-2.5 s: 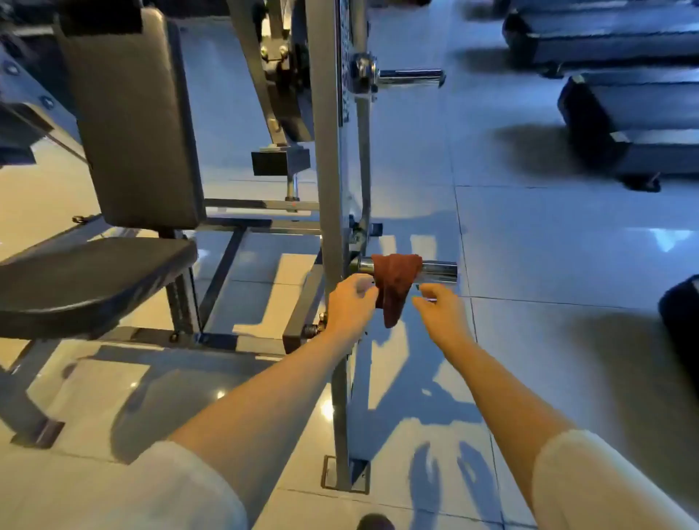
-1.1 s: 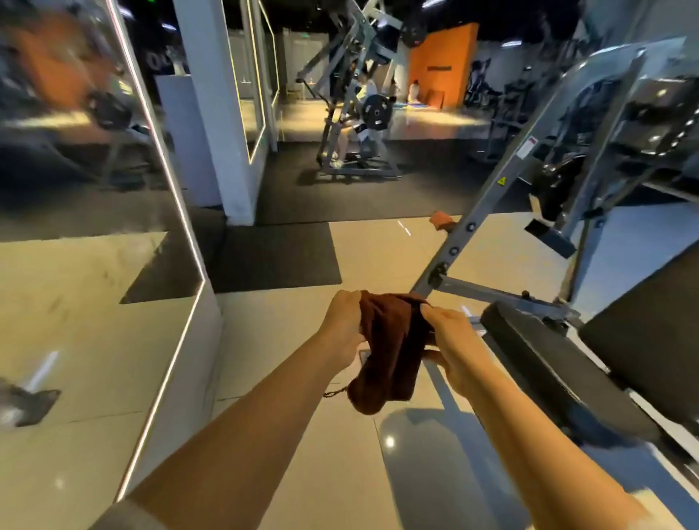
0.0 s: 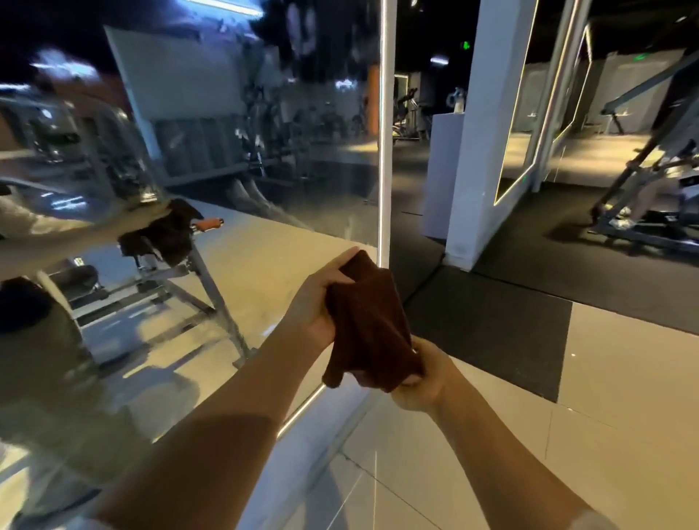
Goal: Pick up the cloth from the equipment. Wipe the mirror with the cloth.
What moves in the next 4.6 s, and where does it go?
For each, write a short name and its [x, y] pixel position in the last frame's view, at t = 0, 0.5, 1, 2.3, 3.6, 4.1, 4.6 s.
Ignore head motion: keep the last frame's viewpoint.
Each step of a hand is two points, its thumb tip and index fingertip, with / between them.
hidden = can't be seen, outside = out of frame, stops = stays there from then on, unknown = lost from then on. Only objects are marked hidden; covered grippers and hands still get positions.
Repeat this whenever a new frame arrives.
dark brown cloth: [369, 322] [375, 272] [394, 199] [401, 73] outside outside [370, 40]
left hand: [355, 280]/[362, 259] [345, 238]/[337, 218] [369, 194]/[363, 194] [371, 74]/[364, 52] [326, 15]/outside [336, 18]/outside [326, 43]/outside
right hand: [397, 341]/[378, 348] [412, 252]/[417, 228] [418, 183]/[419, 183] [404, 59]/[399, 53] outside outside [362, 28]/[358, 11]

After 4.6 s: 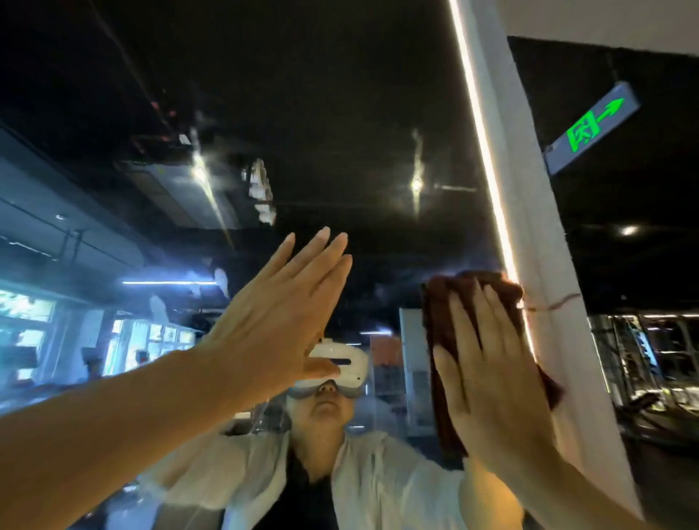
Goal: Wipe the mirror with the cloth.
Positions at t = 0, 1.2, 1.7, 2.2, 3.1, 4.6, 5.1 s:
dark brown cloth: [484, 361] [479, 369] [511, 376] [523, 503] outside [270, 304] [221, 272]
left hand: [336, 385]/[331, 269] [374, 504]/[367, 365] outside/[389, 391] outside/[330, 451] outside/[263, 458] outside/[175, 360] [165, 377]/[127, 237]
right hand: [449, 341]/[456, 306] [440, 353]/[457, 309] [473, 359]/[486, 314] [483, 482]/[506, 426] outside/[312, 495] [220, 291]/[252, 248] [162, 243]/[193, 201]

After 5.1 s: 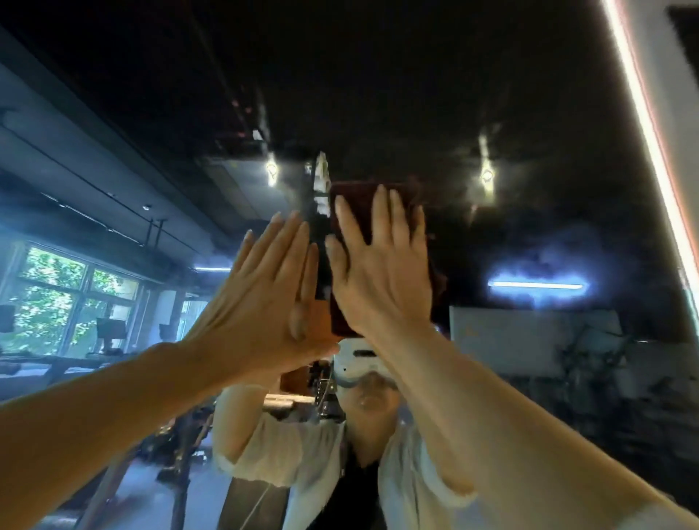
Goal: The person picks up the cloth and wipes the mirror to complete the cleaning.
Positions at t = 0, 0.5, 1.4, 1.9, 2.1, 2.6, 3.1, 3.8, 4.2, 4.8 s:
dark brown cloth: [382, 258] [429, 209] [632, 200] [650, 321] [504, 290] [670, 329] outside outside outside outside
left hand: [348, 350]/[310, 223] [364, 315]/[338, 217] [589, 322]/[565, 216] [485, 427]/[464, 309] [447, 423]/[429, 301] [510, 488]/[492, 359] outside outside/[384, 528] outside outside
right hand: [339, 230]/[356, 191] [396, 181]/[407, 143] [591, 178]/[605, 147] [600, 292]/[613, 263] [465, 264]/[466, 226] [626, 307]/[632, 265] outside outside/[537, 480] outside outside

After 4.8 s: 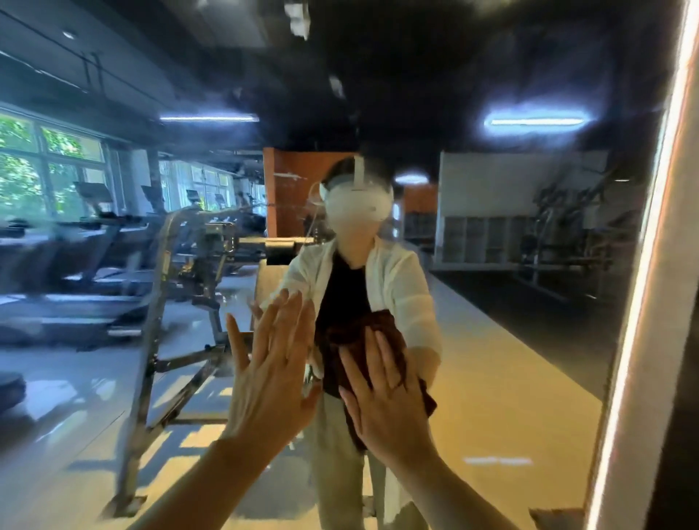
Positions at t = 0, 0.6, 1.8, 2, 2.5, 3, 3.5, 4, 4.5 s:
dark brown cloth: [380, 377] [485, 324] [615, 198] [511, 209] [499, 167] [262, 227] [286, 165] [355, 138] [494, 95]
left hand: [313, 379]/[300, 300] [375, 395]/[375, 311] [431, 327]/[446, 272] [410, 295]/[415, 237] [284, 268]/[272, 193] [188, 209]/[199, 165] [193, 176]/[201, 171] [249, 131]/[248, 73] [303, 135]/[302, 55]
right hand: [343, 382]/[347, 336] [446, 319]/[453, 277] [586, 180]/[621, 143] [471, 198]/[492, 150] [467, 150]/[504, 110] [233, 222]/[246, 174] [249, 154]/[260, 102] [319, 122]/[331, 73] [458, 63]/[505, 25]

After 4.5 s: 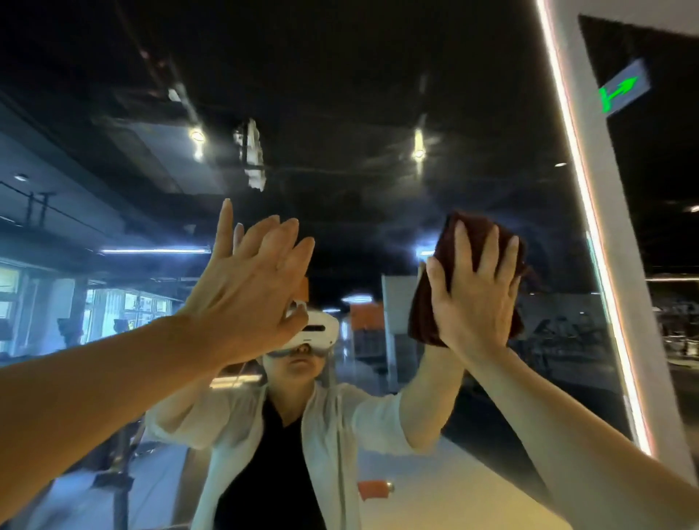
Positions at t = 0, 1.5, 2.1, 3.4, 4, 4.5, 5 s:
dark brown cloth: [471, 280] [184, 196] [380, 238] [153, 476] [295, 523] [231, 510] outside
left hand: [293, 317]/[295, 247] [150, 270]/[113, 222] [218, 352]/[192, 275] outside/[78, 483] outside outside outside
right hand: [437, 256]/[466, 227] [115, 184]/[136, 133] [342, 222]/[371, 190] [77, 492]/[112, 411] [259, 503]/[299, 442] [184, 498]/[218, 430] outside/[238, 479]

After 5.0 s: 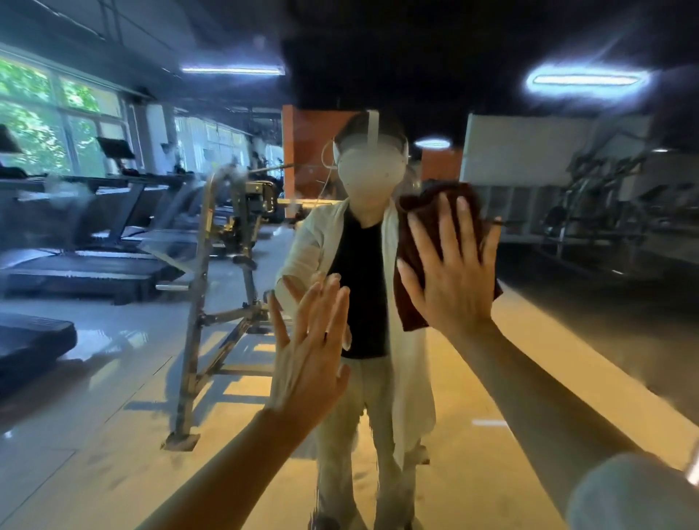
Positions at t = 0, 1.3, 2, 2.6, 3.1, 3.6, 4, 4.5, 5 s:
dark brown cloth: [446, 256] [558, 317] outside [626, 401] [437, 371] [250, 365] [296, 278] [293, 247] [263, 178]
left hand: [344, 355]/[335, 286] [438, 350]/[457, 287] [546, 392]/[578, 332] [453, 457]/[474, 382] [344, 428]/[334, 366] [199, 367]/[196, 308] [222, 258]/[210, 202] [236, 276]/[232, 220] [166, 115]/[159, 51]
right hand: [403, 254]/[414, 210] [533, 299]/[572, 268] [687, 295]/outside [592, 386]/[633, 361] [406, 365]/[430, 334] [217, 359]/[236, 327] [276, 267]/[306, 233] [262, 241]/[279, 198] [222, 171]/[239, 121]

